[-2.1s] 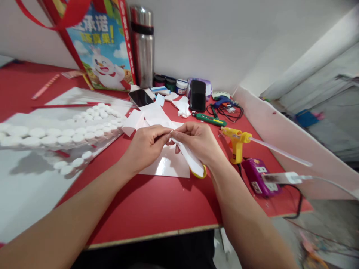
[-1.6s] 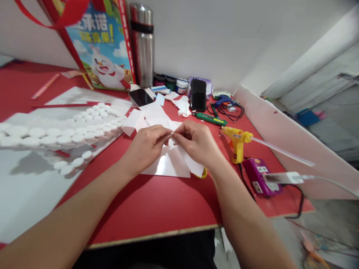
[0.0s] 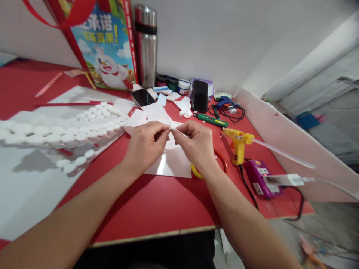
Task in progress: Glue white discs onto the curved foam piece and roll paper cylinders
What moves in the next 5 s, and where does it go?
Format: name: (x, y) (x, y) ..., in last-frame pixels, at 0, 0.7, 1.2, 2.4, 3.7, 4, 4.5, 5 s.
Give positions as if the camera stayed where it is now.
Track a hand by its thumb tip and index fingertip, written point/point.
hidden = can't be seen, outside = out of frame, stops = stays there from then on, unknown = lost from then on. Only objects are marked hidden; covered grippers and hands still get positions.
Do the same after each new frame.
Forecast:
white tissue paper strip: (173, 134) (174, 133) (184, 139) (176, 133) (186, 149) (185, 140) (173, 129) (175, 125)
left hand: (168, 130)/(172, 133) (181, 130)/(179, 133) (171, 129)/(176, 128) (170, 130)/(180, 123) (175, 131)/(181, 132) (176, 130)/(178, 130) (176, 127)/(176, 128) (169, 130)/(182, 120)
right hand: (172, 130)/(175, 136) (174, 128)/(178, 133) (177, 119)/(177, 129) (175, 126)/(176, 130) (186, 114)/(175, 133) (178, 123)/(174, 129) (173, 127)/(175, 141) (175, 127)/(177, 143)

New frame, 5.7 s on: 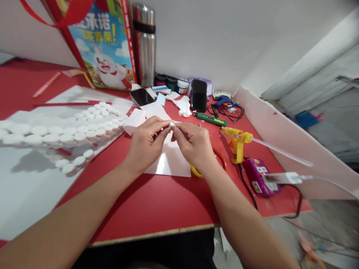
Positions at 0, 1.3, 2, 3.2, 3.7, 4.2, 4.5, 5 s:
white tissue paper strip: (172, 126) (183, 141) (173, 131) (173, 128) (173, 126) (182, 137) (177, 132) (173, 128)
right hand: (172, 126)/(171, 139) (178, 127)/(170, 131) (171, 129)/(171, 128) (175, 129)/(175, 133) (173, 128)/(174, 137) (182, 121)/(170, 130) (174, 127)/(171, 130) (173, 131)/(175, 137)

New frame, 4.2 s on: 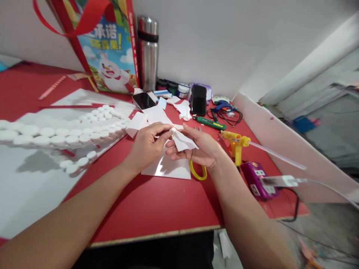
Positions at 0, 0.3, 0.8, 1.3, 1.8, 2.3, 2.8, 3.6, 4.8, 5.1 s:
white tissue paper strip: (182, 140) (178, 136) (174, 132) (173, 129) (177, 133) (177, 130) (181, 133) (176, 136) (174, 128) (172, 127)
left hand: (173, 131)/(178, 131) (172, 131)/(176, 130) (172, 131)/(174, 134) (172, 131)/(175, 130) (177, 134)/(179, 134) (172, 130)/(169, 134) (173, 136)/(171, 139) (176, 136)/(174, 138) (176, 129)/(174, 130) (173, 131)/(175, 129)
right hand: (182, 125)/(171, 134) (176, 131)/(172, 134) (174, 134)/(176, 140) (173, 131)/(175, 138) (176, 133)/(178, 141) (181, 137)/(177, 125) (180, 132)/(177, 133) (173, 131)/(173, 143) (177, 130)/(180, 143) (173, 133)/(176, 145)

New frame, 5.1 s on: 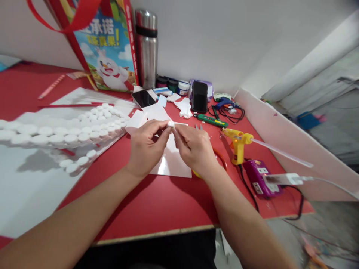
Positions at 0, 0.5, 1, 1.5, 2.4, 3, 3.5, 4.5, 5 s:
white tissue paper strip: (171, 124) (175, 127) (174, 126) (181, 130) (176, 128) (178, 130) (180, 130) (178, 132) (175, 129)
left hand: (172, 128)/(175, 127) (174, 128)/(179, 128) (179, 128)/(176, 128) (177, 129)/(178, 128) (176, 129)/(176, 130) (177, 132)/(178, 132) (178, 131)/(177, 132) (177, 132)/(176, 134) (179, 130)/(178, 130)
right hand: (173, 131)/(175, 143) (176, 129)/(173, 137) (179, 129)/(177, 136) (180, 120)/(180, 132) (175, 127)/(181, 135) (179, 130)/(181, 137) (180, 119)/(179, 137) (177, 128)/(182, 133) (174, 128)/(181, 134)

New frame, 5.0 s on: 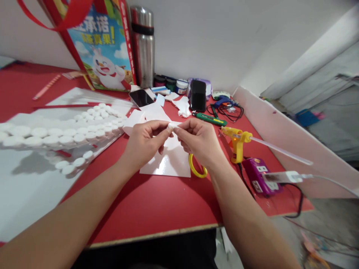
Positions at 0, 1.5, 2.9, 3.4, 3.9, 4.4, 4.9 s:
left hand: (177, 129)/(176, 129) (176, 130)/(180, 131) (174, 130)/(179, 136) (173, 132)/(179, 136) (174, 131)/(181, 130) (176, 134)/(178, 128) (162, 129)/(167, 124)
right hand: (172, 127)/(180, 133) (176, 123)/(179, 130) (175, 132)/(179, 134) (173, 131)/(179, 137) (176, 128)/(179, 132) (174, 129)/(179, 134) (186, 111)/(180, 126)

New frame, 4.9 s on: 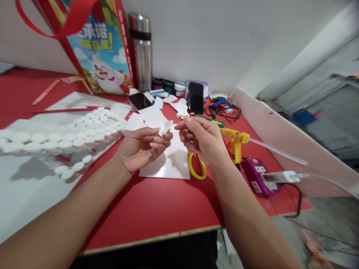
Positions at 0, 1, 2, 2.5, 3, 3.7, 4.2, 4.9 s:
white tissue paper strip: (165, 129) (166, 129) (165, 135) (170, 137) stops
left hand: (160, 132)/(164, 127) (162, 136)/(165, 129) (163, 139)/(170, 133) (167, 139)/(172, 135) (168, 138)/(170, 134) (171, 136)/(172, 131) (175, 138)/(174, 133) (172, 140)/(173, 137)
right hand: (183, 115)/(178, 129) (181, 120)/(182, 133) (160, 148)/(169, 134) (171, 140)/(174, 136) (175, 141)/(169, 137) (173, 136)/(178, 124) (172, 135)/(179, 135) (170, 136)/(174, 145)

